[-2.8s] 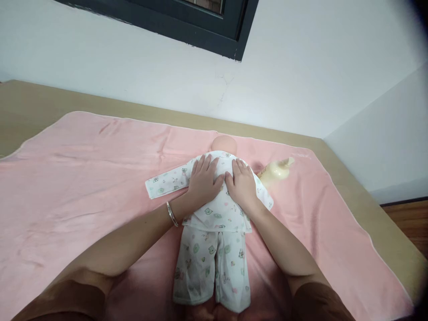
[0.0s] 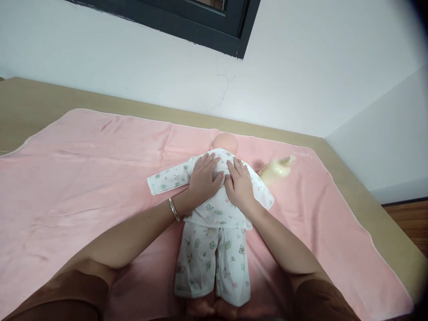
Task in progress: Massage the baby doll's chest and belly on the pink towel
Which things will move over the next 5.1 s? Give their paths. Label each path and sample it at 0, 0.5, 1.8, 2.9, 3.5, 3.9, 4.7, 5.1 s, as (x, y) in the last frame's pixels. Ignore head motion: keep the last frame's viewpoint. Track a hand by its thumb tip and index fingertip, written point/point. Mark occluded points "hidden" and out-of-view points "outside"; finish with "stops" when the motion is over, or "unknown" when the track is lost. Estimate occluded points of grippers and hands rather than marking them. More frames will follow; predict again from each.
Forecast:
left hand: (220, 172)/(220, 159) (220, 172)/(220, 159) (220, 172)/(221, 159) (221, 175)/(225, 166) (219, 173)/(225, 165) (218, 172)/(223, 166) (219, 171)/(220, 159) (214, 169)/(215, 154)
right hand: (229, 176)/(227, 161) (228, 175)/(227, 162) (228, 176)/(226, 162) (226, 173)/(229, 159) (225, 174)/(228, 159) (229, 174)/(227, 165) (230, 173)/(229, 160) (230, 176)/(237, 155)

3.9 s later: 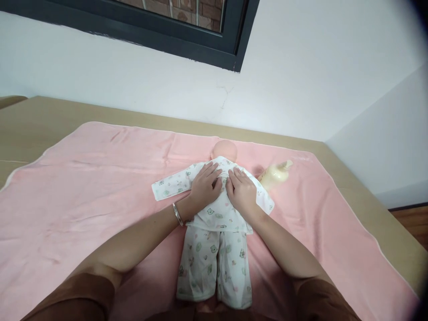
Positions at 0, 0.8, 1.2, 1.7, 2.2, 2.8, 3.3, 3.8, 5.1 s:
left hand: (219, 177)/(223, 171) (219, 177)/(221, 165) (215, 175)/(216, 160) (210, 178)/(211, 159) (211, 176)/(213, 159) (219, 176)/(222, 165) (219, 174)/(223, 166) (219, 178)/(220, 165) (196, 222)/(195, 205)
right hand: (230, 179)/(227, 171) (230, 179)/(230, 166) (230, 182)/(236, 161) (217, 191)/(214, 175) (218, 190)/(218, 172) (219, 190)/(220, 171) (219, 189)/(220, 172) (220, 191)/(221, 172) (247, 222)/(250, 213)

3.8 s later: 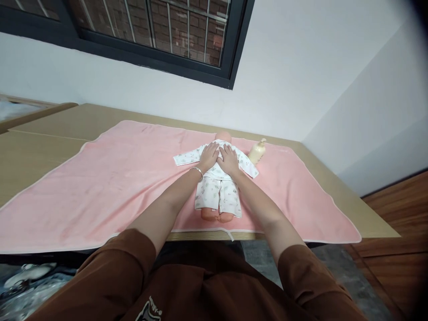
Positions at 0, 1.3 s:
left hand: (218, 150)/(219, 145) (203, 177)/(201, 171)
right hand: (219, 158)/(220, 148) (237, 180)/(240, 177)

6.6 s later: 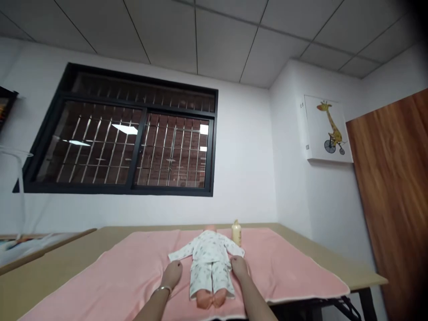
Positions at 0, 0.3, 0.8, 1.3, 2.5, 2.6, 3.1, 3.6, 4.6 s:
right hand: (227, 258)/(230, 256) (228, 258)/(229, 263) (227, 260)/(229, 259) (228, 263)/(230, 261) (233, 217)/(234, 224) (233, 216)/(234, 224) (213, 223)/(212, 215) (202, 238)/(199, 225) (212, 235)/(209, 233)

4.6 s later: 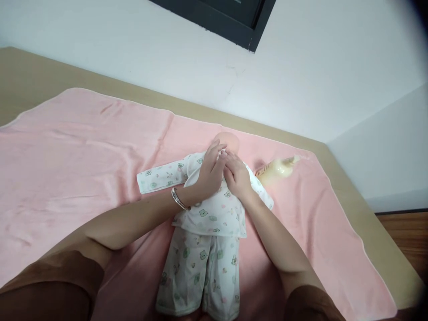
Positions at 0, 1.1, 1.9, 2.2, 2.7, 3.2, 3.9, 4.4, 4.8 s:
left hand: (222, 153)/(227, 147) (218, 170)/(223, 163) (221, 170)/(222, 160) (222, 172)/(223, 161) (221, 172)/(226, 162) (218, 170)/(222, 158) (219, 171)/(222, 157) (219, 169)/(225, 157) (218, 171)/(225, 161)
right hand: (225, 167)/(218, 156) (227, 172)/(220, 164) (226, 174)/(229, 162) (226, 175)/(230, 161) (225, 172)/(230, 158) (224, 173)/(229, 157) (224, 172)/(229, 157) (225, 171)/(227, 157) (224, 174)/(228, 160)

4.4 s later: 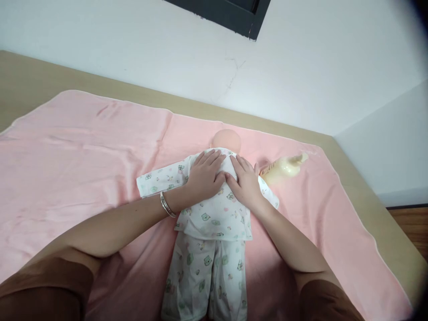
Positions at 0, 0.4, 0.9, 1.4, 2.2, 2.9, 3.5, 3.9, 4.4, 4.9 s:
left hand: (221, 171)/(226, 157) (220, 173)/(227, 162) (222, 176)/(229, 170) (223, 177)/(230, 174) (221, 172)/(223, 157) (223, 176)/(223, 163) (223, 179)/(227, 173) (223, 179)/(226, 163) (222, 180)/(226, 164) (223, 178)/(224, 158)
right hand: (227, 173)/(229, 157) (227, 176)/(230, 161) (228, 179)/(232, 165) (229, 180)/(229, 162) (229, 175)/(227, 159) (229, 178)/(227, 162) (229, 183)/(230, 168) (228, 175)/(230, 158) stops

